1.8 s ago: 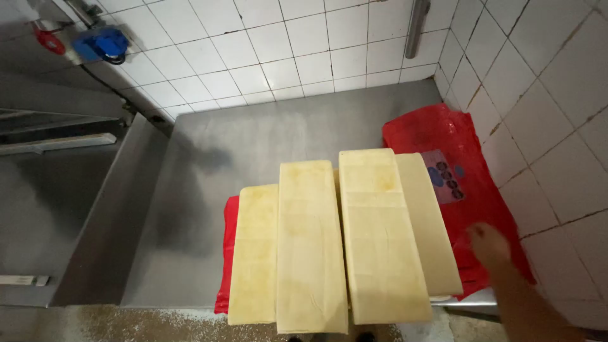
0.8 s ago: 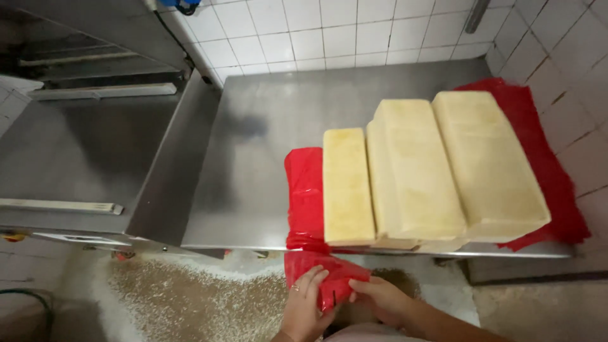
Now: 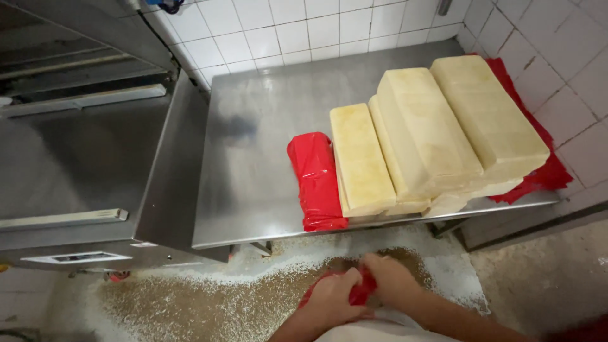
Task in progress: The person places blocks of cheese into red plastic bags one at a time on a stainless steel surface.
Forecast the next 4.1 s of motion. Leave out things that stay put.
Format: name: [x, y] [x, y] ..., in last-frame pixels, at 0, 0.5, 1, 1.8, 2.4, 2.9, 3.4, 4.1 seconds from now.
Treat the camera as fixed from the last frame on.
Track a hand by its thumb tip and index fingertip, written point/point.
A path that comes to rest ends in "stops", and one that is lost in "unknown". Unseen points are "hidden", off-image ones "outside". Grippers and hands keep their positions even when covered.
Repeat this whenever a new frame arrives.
pale yellow cheese block: [427, 131] [427, 131] [427, 131] [415, 135] [432, 76] [361, 93] [343, 121] [368, 111]
red plastic bag: [353, 287] [357, 277] [283, 236] [341, 156] [354, 56] [325, 43] [316, 60] [315, 70]
left hand: [366, 303]/[357, 280] [320, 276]/[331, 275] [320, 234]/[319, 236] [385, 149]/[395, 152] [440, 21]/[409, 18] [337, 49]/[327, 41] [305, 102]/[305, 66] [348, 83]/[350, 48]
right hand: [370, 286]/[365, 267] [372, 273]/[363, 282] [474, 201]/[465, 189] [467, 136]/[451, 117] [448, 81]/[483, 6] [372, 110]/[401, 45] [400, 146]/[399, 122] [376, 51]/outside

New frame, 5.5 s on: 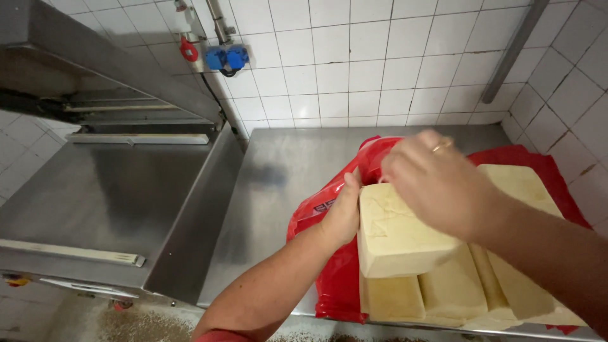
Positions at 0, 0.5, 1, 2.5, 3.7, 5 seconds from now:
pale yellow cheese block: [404, 233] [404, 226] [402, 224] [407, 267] hidden hidden
red plastic bag: [342, 185] [356, 175] [383, 166] [399, 194] [398, 216] [303, 261]
left hand: [347, 173]/[387, 161] [373, 175]/[383, 168] [381, 181]/[392, 158] [378, 260]/[367, 253] [386, 271]/[357, 211] [298, 264]/[292, 254]

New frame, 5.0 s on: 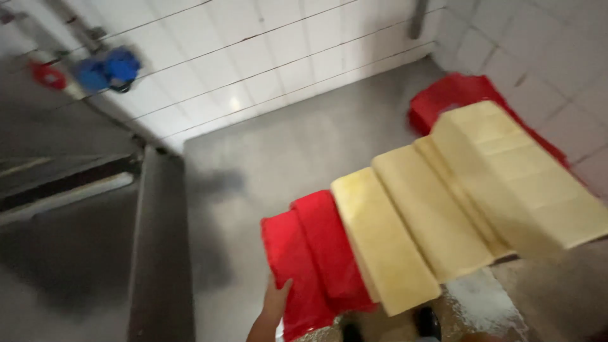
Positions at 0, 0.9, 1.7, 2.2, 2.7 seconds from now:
red plastic bag: [475, 100] [475, 100] [587, 147] [584, 285] outside
left hand: [291, 277]/[280, 267] [428, 246]/[409, 228] [453, 258]/[433, 249] outside/[481, 317] outside
right hand: outside/[454, 322] [498, 173]/[499, 161] [563, 208]/[561, 203] [496, 290]/[501, 307] outside

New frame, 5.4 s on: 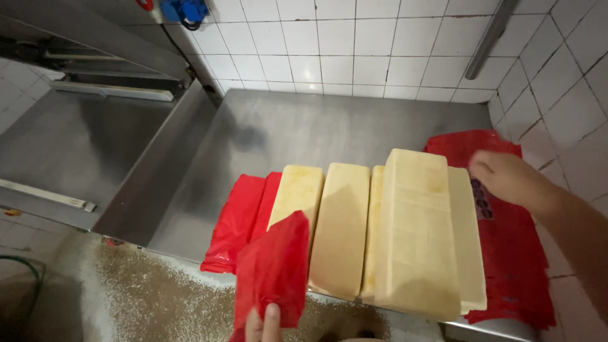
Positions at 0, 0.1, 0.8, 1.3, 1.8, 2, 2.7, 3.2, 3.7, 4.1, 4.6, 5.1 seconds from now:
pale yellow cheese block: [418, 233] [418, 233] [418, 233] [418, 233] [418, 233] [418, 233] [438, 209] [371, 172] [381, 175] [394, 177] [419, 183] [417, 188]
red plastic bag: [274, 276] [280, 273] [272, 252] [257, 243] [283, 235] [298, 234] [339, 132] [324, 191] [349, 106] [352, 105] [348, 123] [330, 140]
left hand: [278, 320]/[273, 311] [281, 314]/[279, 304] [280, 293]/[282, 296] [263, 280]/[264, 286] [304, 277]/[301, 272] [340, 257]/[336, 266] [438, 136]/[419, 130] [352, 112]/[361, 111] [369, 121]/[377, 114] [377, 122]/[377, 116] [397, 125]/[382, 139] [387, 141]/[378, 154]
right hand: [474, 163]/[475, 180] [482, 179]/[493, 194] [401, 146]/[407, 157] [402, 150]/[414, 160] [535, 247]/[523, 237] [511, 289]/[506, 282] [590, 194]/[539, 130] [454, 220]/[458, 180] [418, 219]/[430, 197] [436, 247]/[430, 235] [427, 222]/[444, 182] [419, 219]/[443, 193]

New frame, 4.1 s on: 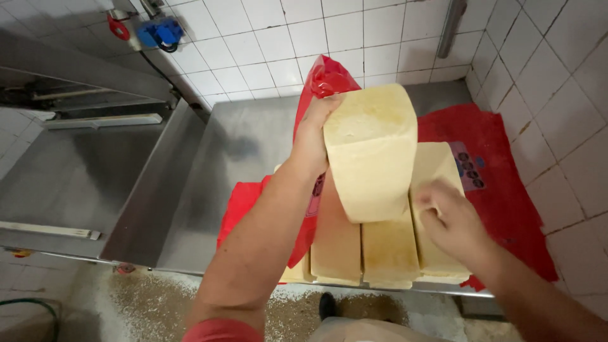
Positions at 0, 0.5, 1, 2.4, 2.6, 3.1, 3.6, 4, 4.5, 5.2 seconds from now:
pale yellow cheese block: [372, 152] [391, 152] [387, 157] [322, 206] [321, 202] [315, 201] [322, 196] [357, 195] [408, 204] [389, 229]
red plastic bag: [321, 90] [316, 105] [302, 122] [283, 134] [284, 130] [281, 131] [291, 127] [331, 115] [414, 111] [426, 147]
left hand: [345, 102]/[345, 97] [360, 100]/[350, 115] [352, 114]/[347, 129] [257, 179]/[275, 158] [258, 178]/[274, 161] [259, 178]/[278, 164] [273, 173]/[293, 158] [327, 162]/[330, 156] [384, 170]/[374, 161] [357, 218]/[347, 209]
right hand: [423, 213]/[416, 203] [401, 183]/[408, 143] [393, 182]/[408, 152] [462, 299]/[446, 268] [406, 245]/[399, 230] [368, 208]/[370, 205] [403, 217]/[398, 214] [444, 206]/[437, 191] [463, 96]/[461, 81] [439, 228]/[434, 210]

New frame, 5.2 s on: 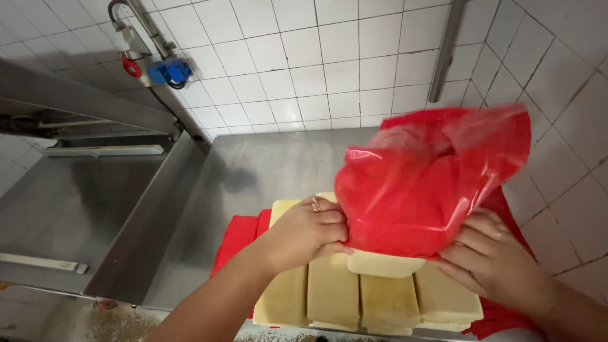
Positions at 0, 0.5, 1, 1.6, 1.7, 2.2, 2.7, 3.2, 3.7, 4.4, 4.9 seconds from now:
red plastic bag: [418, 185] [392, 191] [396, 210] [344, 227] [297, 233] [146, 285] [204, 262] [200, 256] stops
red plastic bag: [503, 219] [503, 219] [503, 219] [503, 219] [503, 219] [503, 219] [503, 219] [503, 219] [503, 219] [516, 223] [556, 288]
left hand: [354, 251]/[344, 242] [344, 263]/[344, 226] [377, 257]/[363, 195] [306, 281]/[299, 216] [267, 274]/[259, 226] [143, 283]/[157, 272] [200, 259]/[202, 251] [243, 254]/[234, 233] [299, 269]/[287, 252] [330, 282]/[327, 264] [444, 310]/[444, 291]
right hand: [433, 263]/[428, 246] [410, 273]/[403, 232] [384, 265]/[384, 229] [360, 295]/[355, 261] [313, 294]/[309, 264] [131, 290]/[128, 290] [189, 302]/[190, 299] [485, 223]/[480, 221] [472, 263]/[470, 252] [522, 236]/[519, 243] [482, 292]/[478, 287]

